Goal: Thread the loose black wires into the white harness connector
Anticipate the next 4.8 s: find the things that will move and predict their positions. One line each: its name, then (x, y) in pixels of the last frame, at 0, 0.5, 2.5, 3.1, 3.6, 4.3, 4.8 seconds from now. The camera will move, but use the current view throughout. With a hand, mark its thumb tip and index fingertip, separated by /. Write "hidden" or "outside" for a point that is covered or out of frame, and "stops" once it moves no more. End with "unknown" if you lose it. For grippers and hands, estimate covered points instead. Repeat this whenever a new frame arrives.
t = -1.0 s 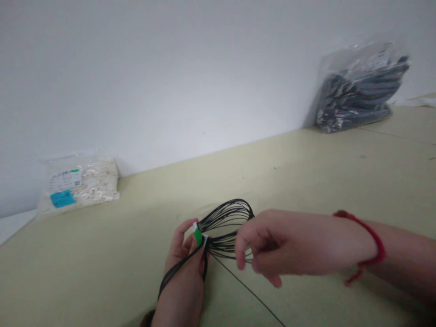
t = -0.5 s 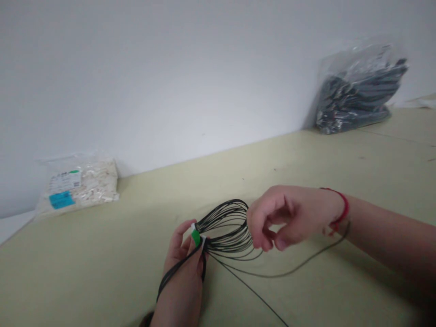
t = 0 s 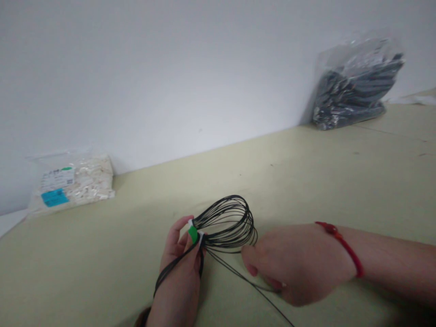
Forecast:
black wire harness with white connectors and green tag: (213, 228) (213, 227) (224, 243) (225, 243) (227, 243) (211, 225) (220, 250)
left hand: (207, 233)/(192, 216) (206, 232)/(192, 216) (213, 248)/(202, 233) (206, 246)/(201, 235) (213, 245)/(206, 235) (201, 229)/(189, 212) (209, 258)/(191, 241)
right hand: (283, 285)/(261, 278) (309, 288)/(284, 285) (237, 264)/(225, 266) (242, 265)/(227, 270) (240, 268)/(228, 270) (344, 202)/(329, 195) (241, 265)/(244, 275)

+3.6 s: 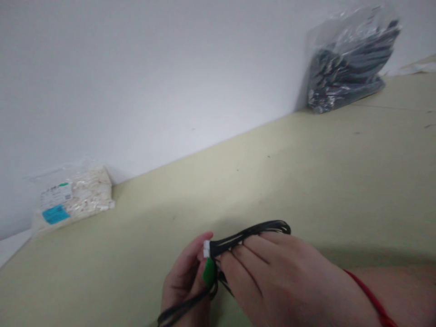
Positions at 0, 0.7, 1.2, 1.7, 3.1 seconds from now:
black wire harness with white connectors and green tag: (225, 245) (205, 229) (217, 254) (223, 266) (253, 164)
left hand: (211, 250)/(206, 238) (199, 233)/(186, 216) (205, 265)/(188, 248) (201, 293)/(191, 271) (255, 266)/(245, 224)
right hand: (238, 272)/(226, 274) (341, 192)/(324, 187) (239, 268)/(243, 279) (231, 289)/(234, 295) (281, 170)/(250, 162)

